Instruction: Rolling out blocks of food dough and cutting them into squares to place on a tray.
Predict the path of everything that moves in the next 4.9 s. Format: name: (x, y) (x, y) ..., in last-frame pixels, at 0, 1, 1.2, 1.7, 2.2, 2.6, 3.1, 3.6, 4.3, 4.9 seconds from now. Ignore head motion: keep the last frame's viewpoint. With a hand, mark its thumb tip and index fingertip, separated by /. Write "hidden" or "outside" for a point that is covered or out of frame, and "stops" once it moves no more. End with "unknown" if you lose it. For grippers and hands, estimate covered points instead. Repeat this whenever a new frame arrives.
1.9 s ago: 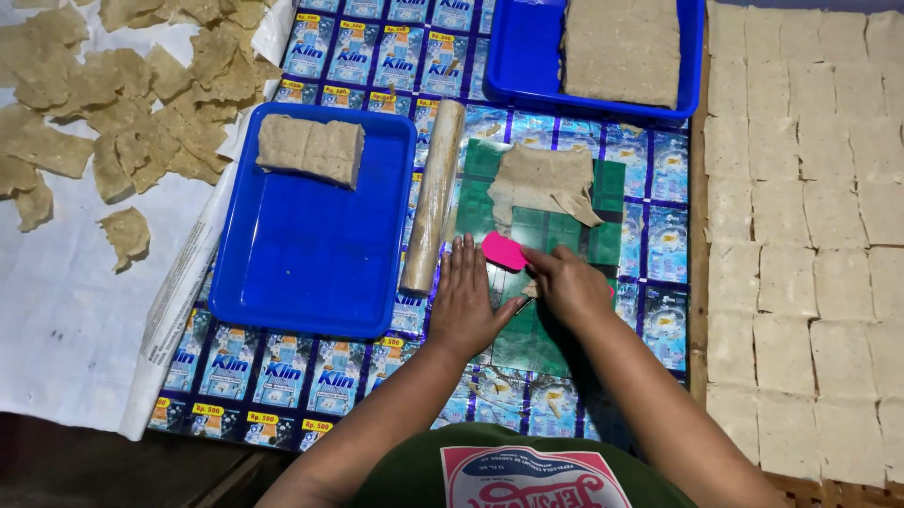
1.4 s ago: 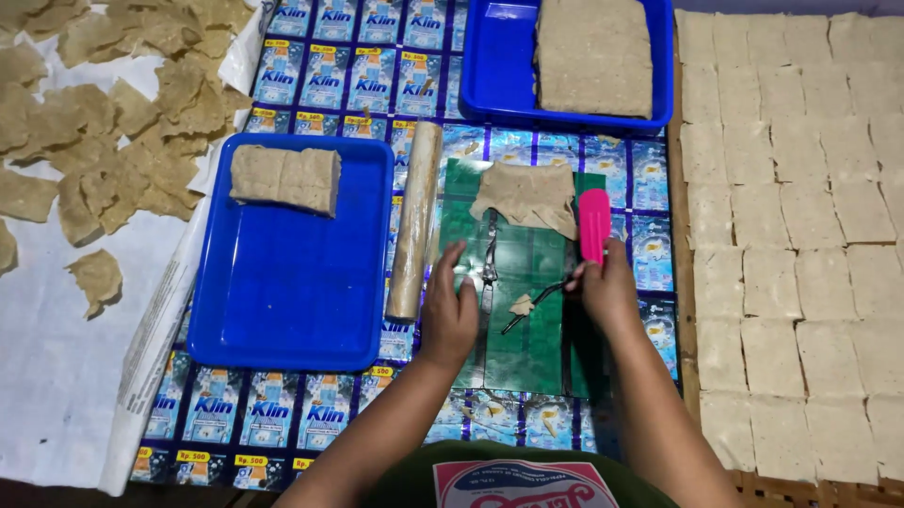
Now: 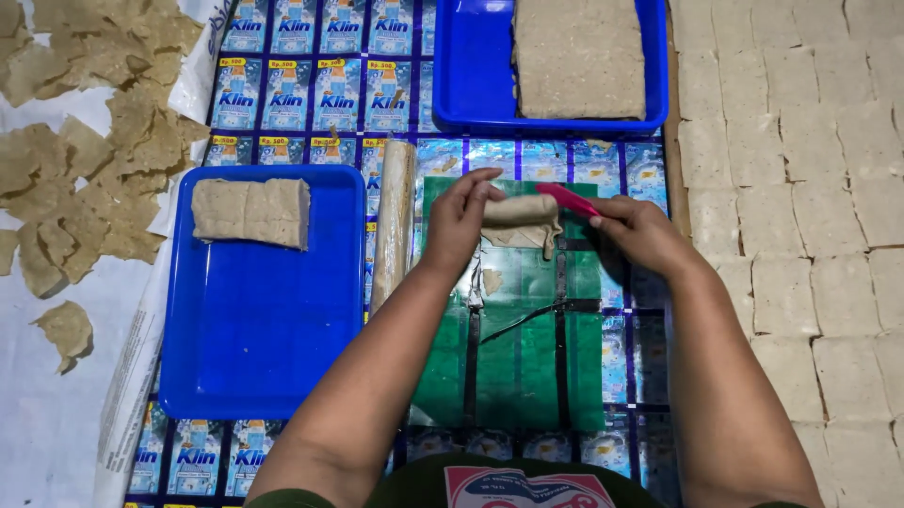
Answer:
plastic-wrapped rolling pin: (393, 240) (393, 240) (393, 240) (389, 228) (416, 300) (494, 251) (493, 223) (500, 214) (496, 209) (488, 225)
pink spatula: (585, 207) (611, 239) stops
beige dough sheet: (520, 217) (524, 213) (521, 214) (499, 211) (501, 208) (501, 208) (501, 208) (504, 189) (498, 184) (495, 198)
left hand: (486, 187)/(505, 170) (523, 232)/(524, 185) (520, 239)/(521, 184) (408, 253)/(388, 201) (416, 342)/(397, 292) (477, 270)/(475, 234) (470, 211)/(453, 213) (451, 181)/(445, 181) (448, 181)/(442, 134) (454, 215)/(443, 184)
right hand: (596, 225)/(581, 204) (522, 224)/(531, 182) (518, 230)/(529, 186) (514, 255)/(528, 197) (539, 272)/(547, 223) (558, 225)/(571, 229) (561, 188)/(577, 204) (560, 176)/(571, 195) (556, 168)/(555, 128) (546, 201)/(551, 174)

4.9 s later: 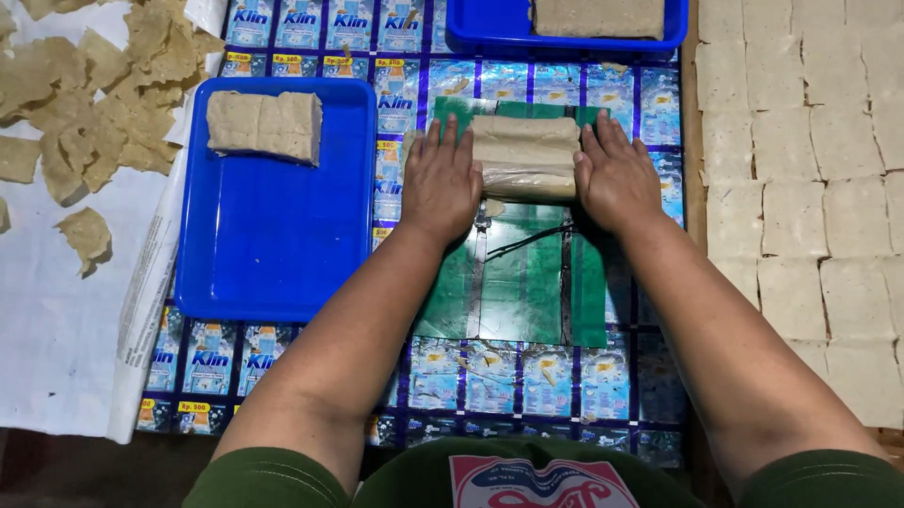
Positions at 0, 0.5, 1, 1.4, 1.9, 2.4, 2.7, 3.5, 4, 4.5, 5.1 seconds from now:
plastic-wrapped rolling pin: (511, 182) (505, 227) (506, 212) (506, 165) (506, 165) (506, 205) (503, 228) (510, 162) (499, 181) (501, 230) (513, 163)
beige dough sheet: (524, 150) (520, 181) (519, 183) (512, 190) (512, 186) (521, 165) (519, 171) (516, 195) (509, 161) (520, 178) (524, 191)
left hand: (478, 166)/(468, 133) (469, 235)/(462, 199) (476, 198)/(464, 163) (468, 114)/(452, 74) (462, 132)/(452, 84) (473, 218)/(466, 179) (469, 265)/(462, 221) (479, 105)/(451, 59) (469, 166)/(463, 130) (469, 265)/(465, 221) (502, 126)/(478, 89)
right hand: (578, 157)/(585, 127) (568, 221)/(585, 183) (571, 182)/(579, 147) (571, 93)/(592, 52) (560, 113)/(576, 74) (561, 207)/(586, 161) (558, 254)/(583, 207) (567, 84)/(595, 45) (547, 153)/(565, 112) (551, 253)/(583, 205) (595, 103)/(612, 72)

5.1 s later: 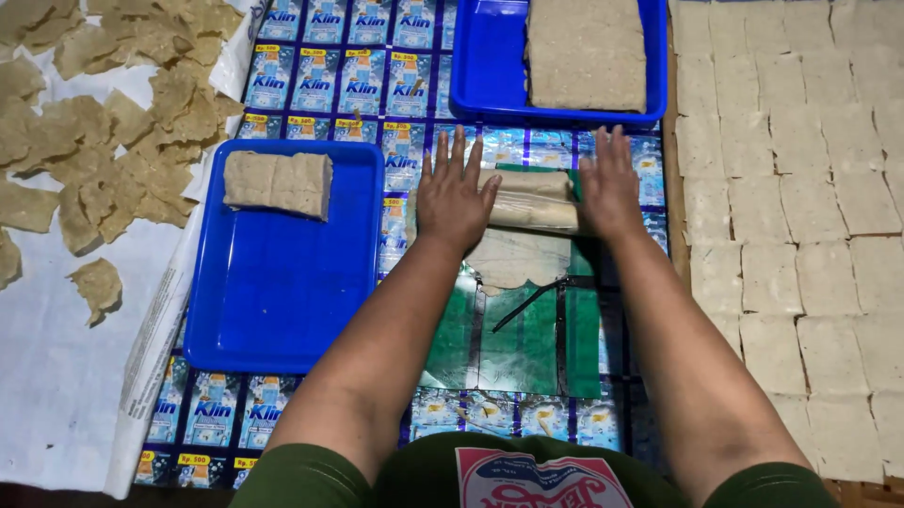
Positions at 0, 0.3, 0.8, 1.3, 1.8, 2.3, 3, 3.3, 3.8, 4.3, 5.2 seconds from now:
plastic-wrapped rolling pin: (511, 210) (526, 231) (469, 217) (445, 235) (446, 230) (448, 224) (441, 232) (441, 228) (439, 223) (437, 222) (445, 225)
pink spatula: (632, 243) (634, 241) (637, 271) (566, 324) (566, 293) (569, 247) (492, 323) (488, 309) (490, 254) (608, 241) (610, 230)
left hand: (501, 177)/(479, 143) (512, 227)/(481, 176) (462, 282)/(430, 247) (451, 299)/(459, 270) stops
right hand: (586, 157)/(601, 128) (636, 262)/(655, 247) (624, 291)/(642, 285) (562, 343)/(569, 326) (563, 312)/(568, 296) (565, 266)/(573, 253) (495, 348)/(502, 325) (491, 334)/(499, 314) (492, 272)/(505, 258) (618, 259)/(620, 247) (614, 228)/(616, 232)

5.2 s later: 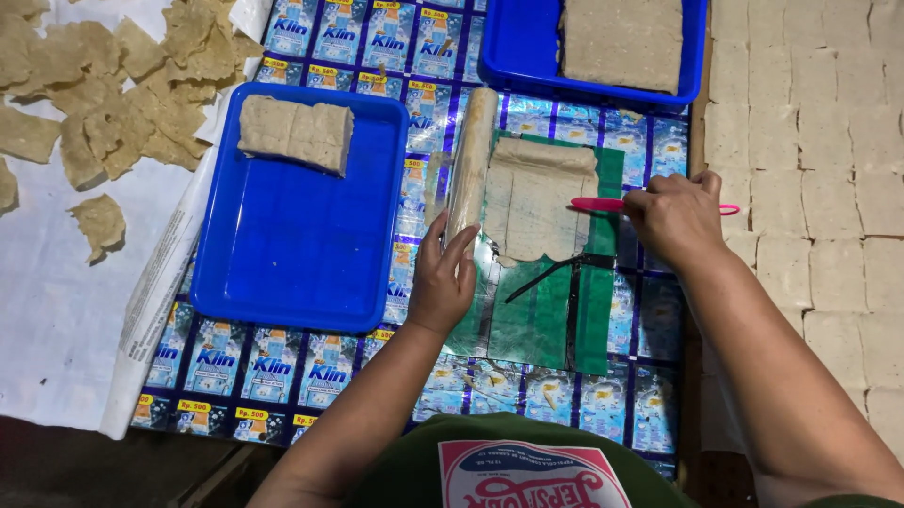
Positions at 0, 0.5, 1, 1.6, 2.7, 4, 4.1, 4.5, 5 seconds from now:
pink spatula: (631, 206) (599, 199) (563, 197) (643, 255) (589, 234) (626, 257) (624, 268) (612, 287) (599, 295)
left hand: (466, 254)/(479, 228) (466, 254)/(478, 226) (465, 253)/(476, 226) (465, 260)/(472, 228) (460, 256)/(474, 230) (476, 260)/(481, 238) (506, 295)/(515, 275) (545, 302)/(549, 302) (555, 331)/(558, 321)
right hand: (633, 206)/(634, 211) (596, 200)/(601, 203) (560, 202)/(563, 198) (645, 261)/(645, 257) (586, 245)/(590, 243) (633, 262)/(631, 263) (632, 270)/(632, 276) (619, 287)/(620, 296) (611, 296)/(609, 304)

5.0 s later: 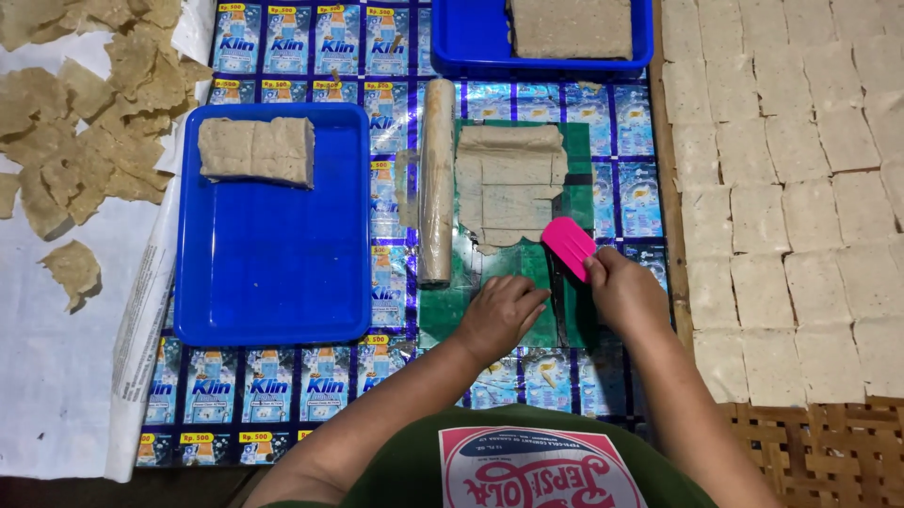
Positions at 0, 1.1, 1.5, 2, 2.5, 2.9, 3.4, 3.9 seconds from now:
pink spatula: (585, 265) (599, 214) (614, 235) (610, 236) (603, 207) (603, 214) stops
thin dough square: (516, 207) (516, 207) (516, 207) (516, 207) (533, 212) (478, 192) (534, 260) (681, 345)
left hand: (544, 305)/(545, 295) (548, 299)/(544, 256) (551, 301)/(544, 257) (538, 286)/(540, 253) (525, 207)/(518, 197) (487, 186)/(477, 184) (508, 243)/(504, 243) (617, 337)/(613, 329)
right hand: (594, 263)/(594, 272) (606, 237)/(602, 212) (621, 245)/(598, 228) (616, 241)/(591, 231) (595, 203)/(595, 215) (552, 223)/(548, 207) (581, 251)/(571, 241) (717, 349)/(713, 332)

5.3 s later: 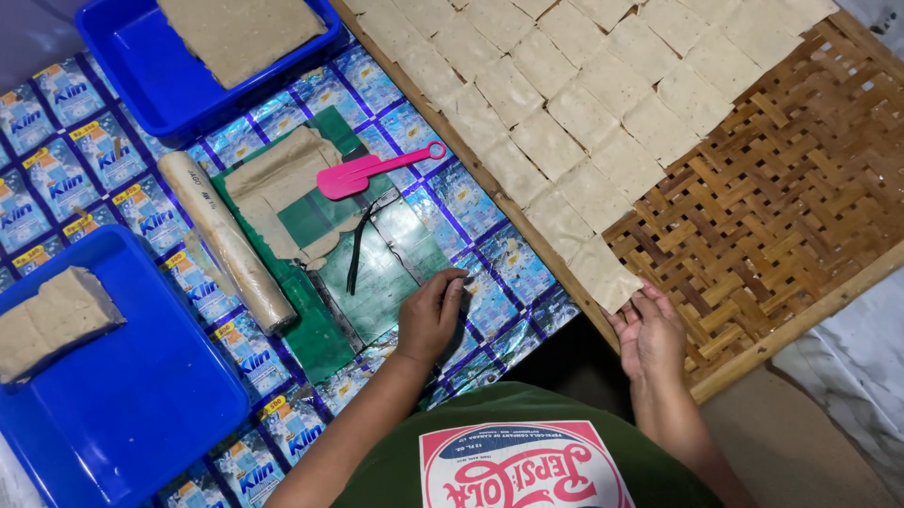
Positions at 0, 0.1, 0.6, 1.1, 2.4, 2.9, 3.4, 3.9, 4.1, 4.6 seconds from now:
pink spatula: (374, 168) (374, 168) (374, 168) (374, 168) (330, 208) (322, 239) (293, 198) (317, 171) (357, 155) (306, 162)
beige dough sheet: (281, 175) (281, 175) (281, 175) (281, 175) (248, 180) (236, 181) (225, 176) (215, 174) (215, 173) (222, 174)
left hand: (455, 284)/(464, 278) (455, 283)/(464, 279) (440, 278)/(456, 270) (348, 304)/(319, 280) (353, 290)/(357, 276) (356, 290)/(357, 278) (354, 287)/(356, 276) (337, 279)/(331, 261) (230, 233)/(208, 217) (185, 199)/(164, 182)
right hand: (637, 297)/(641, 282) (637, 297)/(642, 282) (626, 299)/(627, 293) (427, 198)/(400, 169) (336, 205)/(336, 202) (329, 230)/(328, 227) (299, 198)/(296, 195) (323, 191)/(325, 188) (357, 172)/(359, 162) (307, 183)/(306, 164)

